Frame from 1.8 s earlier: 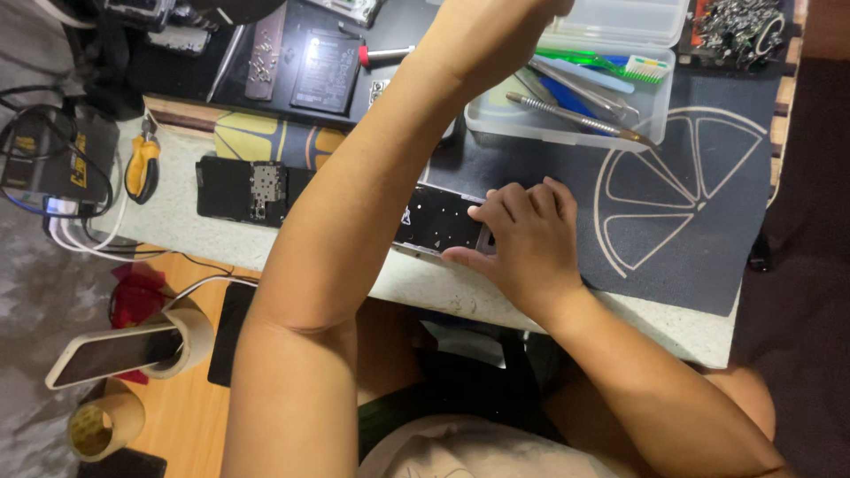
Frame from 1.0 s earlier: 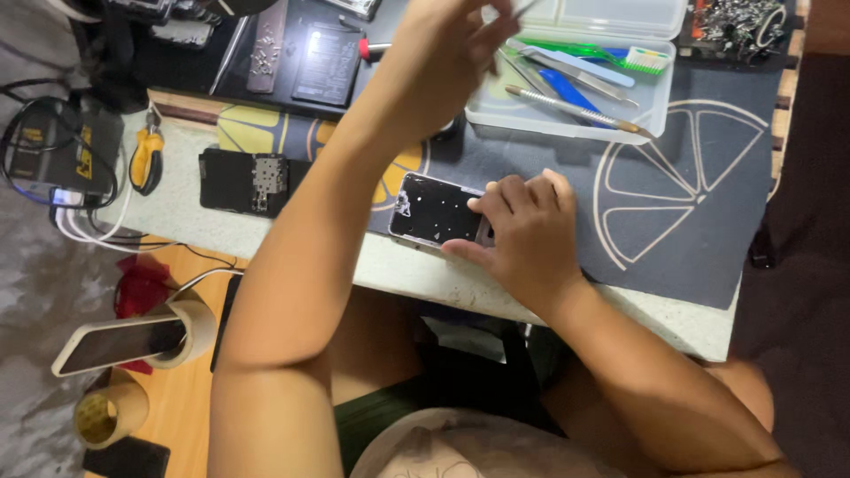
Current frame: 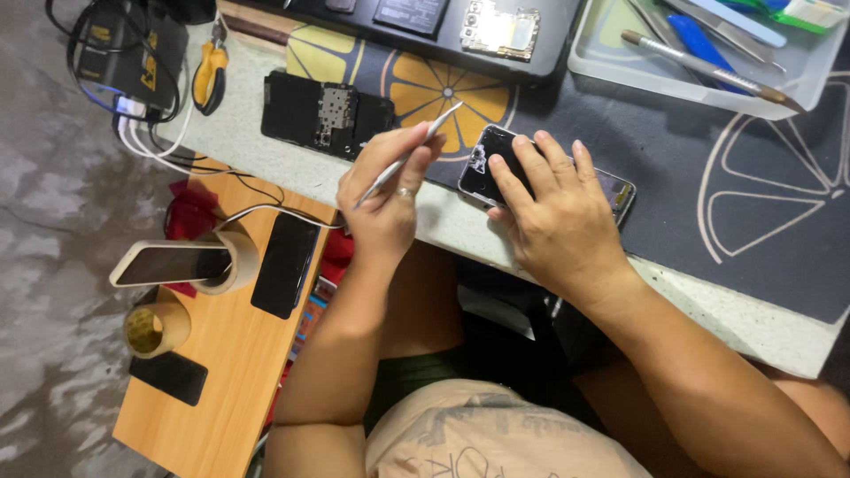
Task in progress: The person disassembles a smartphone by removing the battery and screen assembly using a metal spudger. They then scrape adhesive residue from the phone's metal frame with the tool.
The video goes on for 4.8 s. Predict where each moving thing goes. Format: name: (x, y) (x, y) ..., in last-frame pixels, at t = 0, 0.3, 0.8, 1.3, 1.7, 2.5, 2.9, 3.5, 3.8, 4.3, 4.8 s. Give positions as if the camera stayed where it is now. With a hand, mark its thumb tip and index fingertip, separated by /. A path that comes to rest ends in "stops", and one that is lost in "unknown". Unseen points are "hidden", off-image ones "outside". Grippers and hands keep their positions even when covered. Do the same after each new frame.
metal spudger: (408, 155) (414, 170) (440, 200) (442, 197) (443, 194) (443, 193) (444, 182) (447, 185) (449, 183) (443, 200) (443, 200)
left hand: (427, 154)/(422, 133) (443, 160)/(428, 153) (464, 183)/(452, 172) (466, 181)/(454, 172) (467, 182)/(453, 172) (467, 174)/(456, 166) (467, 170)/(453, 162) (468, 171)/(452, 165) (468, 172)/(453, 166) stops
right hand: (493, 215)/(496, 162) (491, 216)/(494, 163) (489, 217)/(478, 163) (488, 216)/(478, 164) unknown

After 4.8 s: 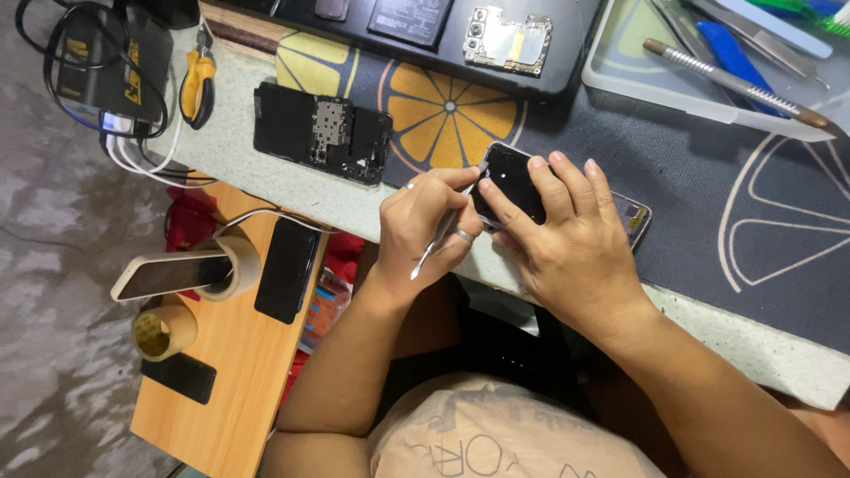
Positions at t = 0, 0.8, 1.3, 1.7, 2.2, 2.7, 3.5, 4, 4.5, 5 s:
metal spudger: (448, 223) (456, 208) (451, 214) (438, 183) (433, 163) (457, 168) (490, 200) (455, 191) (567, 185) (568, 189)
phone metal frame: (563, 202) (564, 202) (562, 202) (561, 202) (560, 198) (563, 198) (558, 222) (559, 221) stops
left hand: (474, 198)/(462, 194) (476, 192)/(463, 189) (478, 191)/(463, 187) (473, 168)/(455, 163) (476, 162)/(463, 154) (486, 167)/(472, 159) (519, 203)/(514, 196) (488, 198)/(490, 187) (582, 205)/(579, 194) (591, 209)/(587, 195)
right hand: (496, 240)/(485, 187) (497, 238)/(485, 187) (496, 237)/(484, 186) (496, 237)/(484, 183) (494, 235)/(485, 181) (497, 233)/(492, 186) (505, 269)/(490, 235) (506, 260)/(494, 228) (510, 264)/(494, 234) (512, 261)/(498, 234)

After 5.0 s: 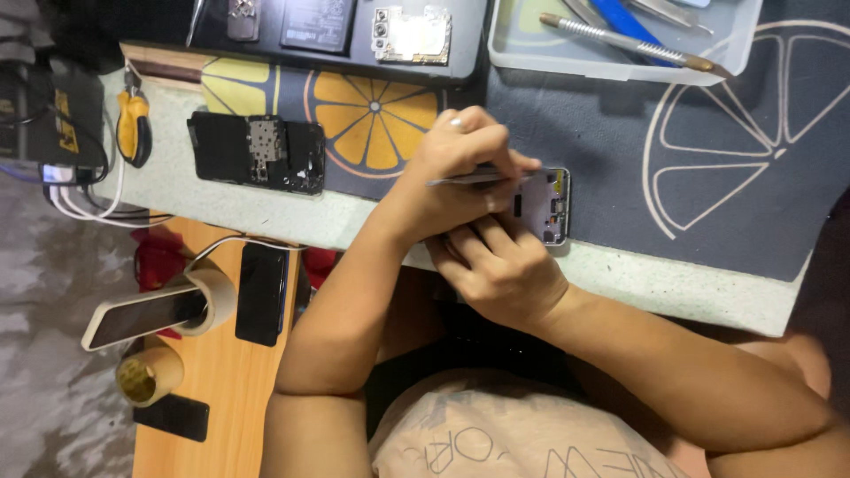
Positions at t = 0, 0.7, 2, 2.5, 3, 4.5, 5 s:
metal spudger: (486, 177) (491, 175) (276, 219) (330, 227) (330, 221) (387, 241) (379, 254)
phone metal frame: (489, 203) (487, 207) (479, 217) (488, 221) (473, 195) (474, 179) (472, 181)
left hand: (514, 191)/(502, 179) (514, 184)/(503, 173) (305, 200)/(284, 200) (351, 206)/(336, 206) (356, 203)/(342, 200) (410, 227)/(399, 216) (406, 232)/(394, 222)
right hand: (451, 255)/(433, 232) (451, 257)/(431, 233) (447, 242)/(450, 186) (473, 187)/(516, 167) (466, 295)/(454, 195) (434, 272)/(446, 181) (434, 274)/(447, 180)

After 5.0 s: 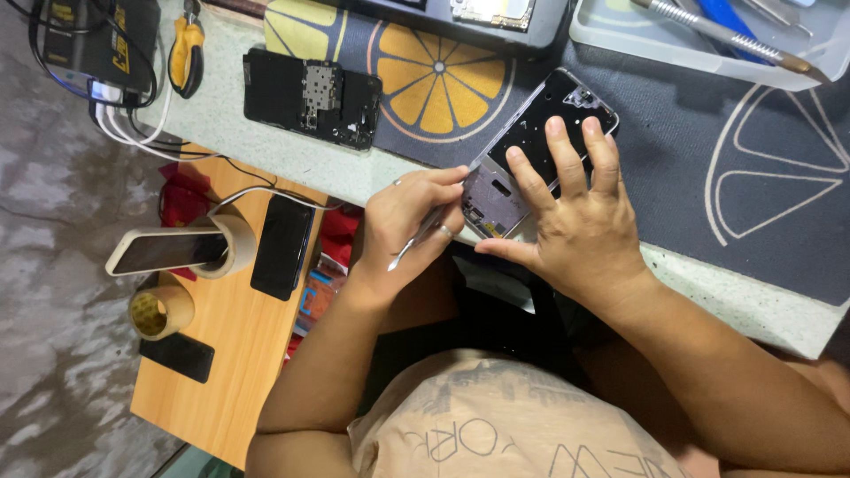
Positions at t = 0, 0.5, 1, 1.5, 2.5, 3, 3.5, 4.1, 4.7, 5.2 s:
metal spudger: (432, 219) (432, 216) (445, 197) (451, 200) (485, 155) (480, 154) (471, 164) (472, 163) (455, 187) (446, 193)
left hand: (461, 201)/(454, 188) (462, 197)/(455, 185) (474, 177)/(466, 167) (478, 179)/(472, 166) (508, 142)/(504, 131) (508, 139)/(499, 127) (499, 150)/(491, 138) (500, 148)/(490, 139) (483, 165)/(476, 155) (477, 176)/(473, 161)

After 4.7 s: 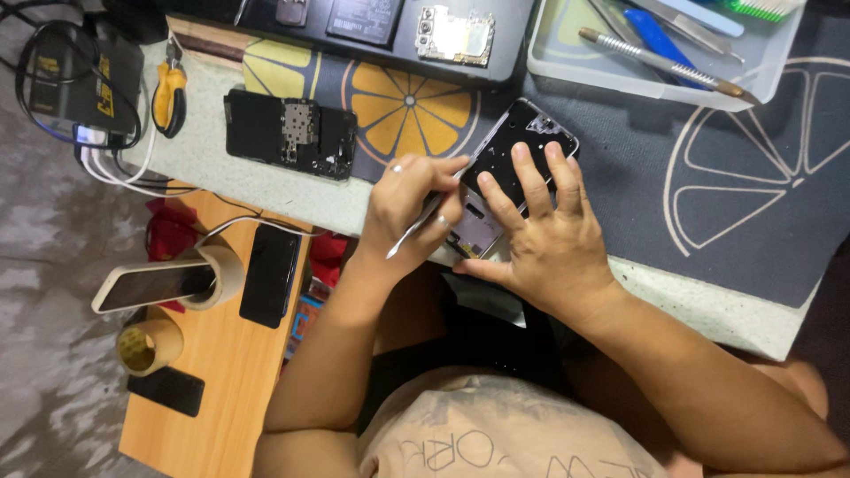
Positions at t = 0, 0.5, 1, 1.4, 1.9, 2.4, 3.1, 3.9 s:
metal spudger: (429, 210) (421, 216) (429, 212) (438, 204) (445, 218) (450, 220) (463, 181) (442, 210)
phone metal frame: (509, 182) (504, 183) (508, 183) (508, 181) (509, 185) (509, 181) (506, 182) (494, 194)
left hand: (455, 189)/(446, 180) (450, 198)/(444, 186) (452, 196)/(447, 185) (458, 188)/(450, 181) (465, 185)/(459, 181) (469, 189)/(468, 169) (481, 162)/(489, 126) (463, 186)/(468, 154)

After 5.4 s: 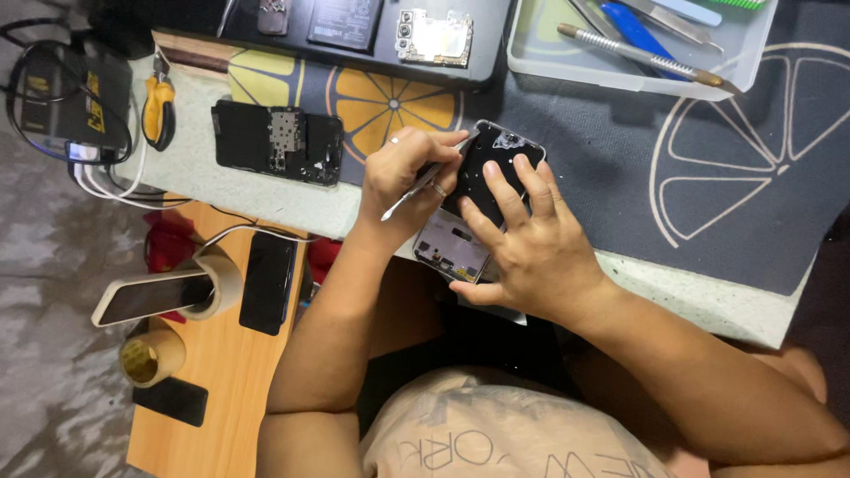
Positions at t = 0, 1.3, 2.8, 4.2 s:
metal spudger: (429, 177) (434, 172) (449, 170) (458, 181)
left hand: (459, 162)/(450, 154) (465, 154)/(451, 148) (477, 158)/(467, 151) (489, 165)/(479, 160)

